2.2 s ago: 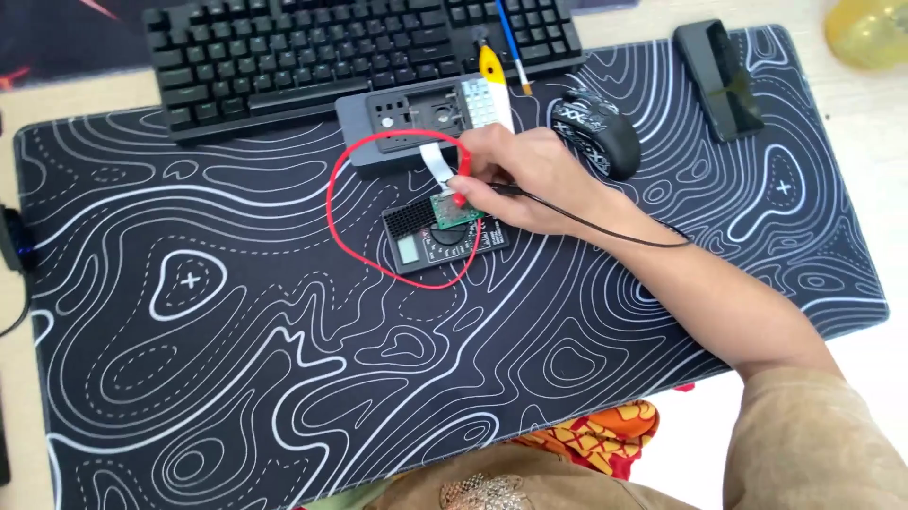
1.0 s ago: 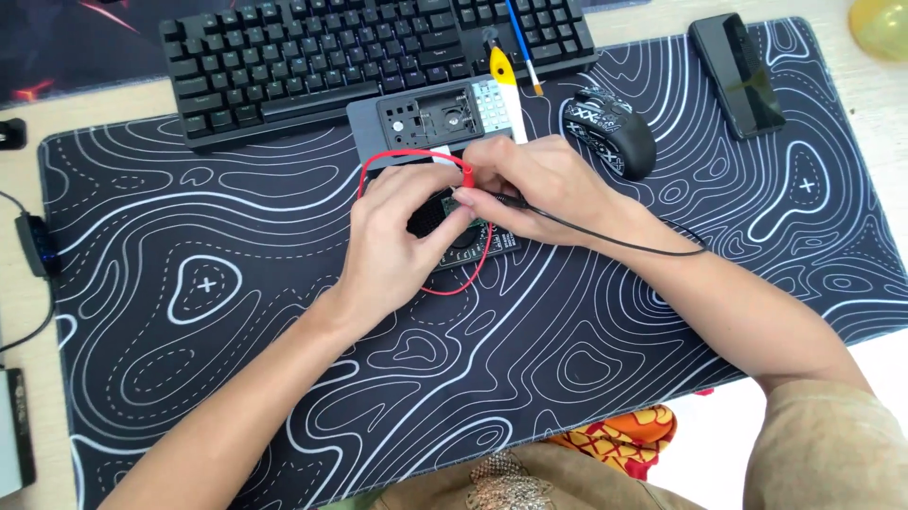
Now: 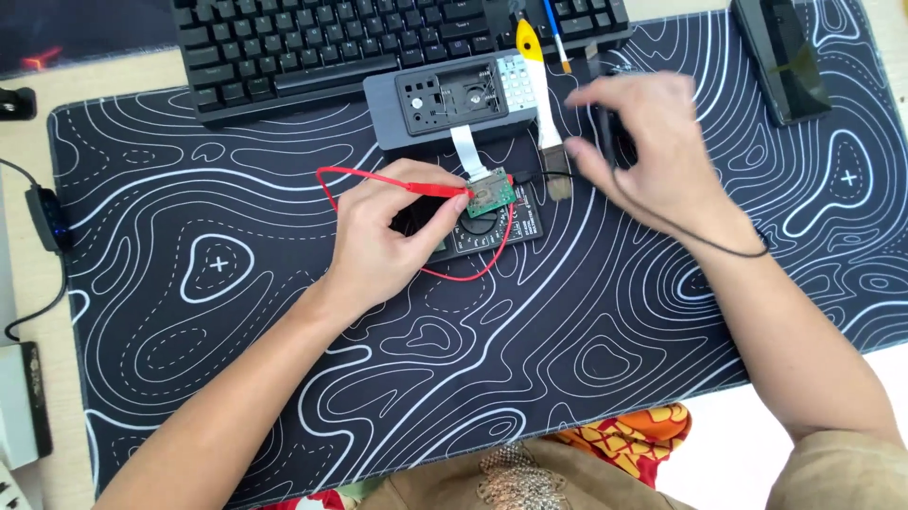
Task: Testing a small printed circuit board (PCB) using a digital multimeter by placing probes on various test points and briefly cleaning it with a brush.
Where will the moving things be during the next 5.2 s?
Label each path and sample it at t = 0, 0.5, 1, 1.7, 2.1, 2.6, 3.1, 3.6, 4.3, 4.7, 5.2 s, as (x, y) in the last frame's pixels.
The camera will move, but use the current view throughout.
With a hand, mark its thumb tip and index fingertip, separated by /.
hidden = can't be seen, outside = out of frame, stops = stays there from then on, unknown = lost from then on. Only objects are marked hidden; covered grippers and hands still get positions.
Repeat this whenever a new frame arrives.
black multimeter probe: (602, 120) (634, 83) (632, 89) (628, 103) (528, 150) (528, 149) (568, 189) stops
black patterned computer mouse: (621, 135) (641, 106) (638, 109) (624, 114) (641, 119) stops
right hand: (563, 152)/(572, 111) (619, 108)/(614, 71) (621, 103)/(615, 77) (598, 109)/(597, 77) (540, 187)/(514, 171) (513, 207)/(506, 171) (540, 192)/(539, 175) (528, 191)/(519, 187) (518, 192)/(512, 187) (523, 186)/(515, 181) (527, 193)/(516, 186)

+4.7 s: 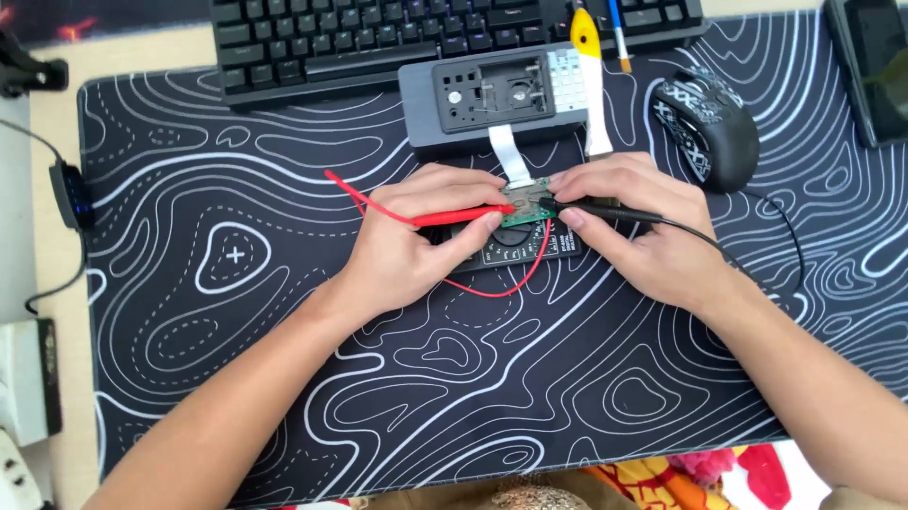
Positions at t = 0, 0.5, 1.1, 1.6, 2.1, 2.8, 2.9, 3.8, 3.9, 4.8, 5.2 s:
right hand: (562, 200)/(554, 194) (566, 209)/(555, 200) (563, 208)/(553, 199) (566, 204)/(557, 193) (571, 198)/(561, 193) (566, 202)/(558, 193) (568, 202)/(560, 192) (564, 207)/(556, 197) (563, 208)/(555, 199) (343, 422)/(369, 387) outside

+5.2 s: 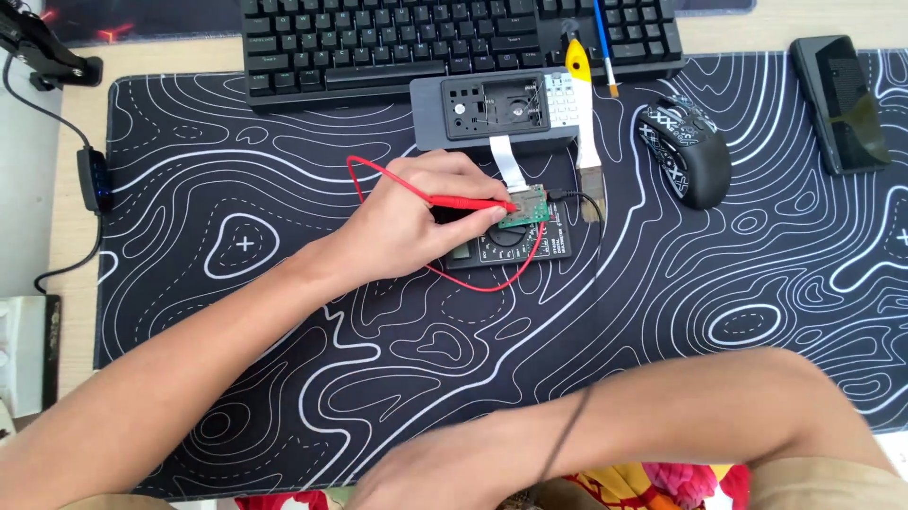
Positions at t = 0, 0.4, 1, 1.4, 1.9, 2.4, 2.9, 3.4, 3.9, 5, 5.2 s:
black multimeter probe: hidden (458, 453) (602, 207) stops
right hand: outside (461, 480)/(433, 489) (560, 206)/(558, 198) (560, 199)/(555, 196) stops

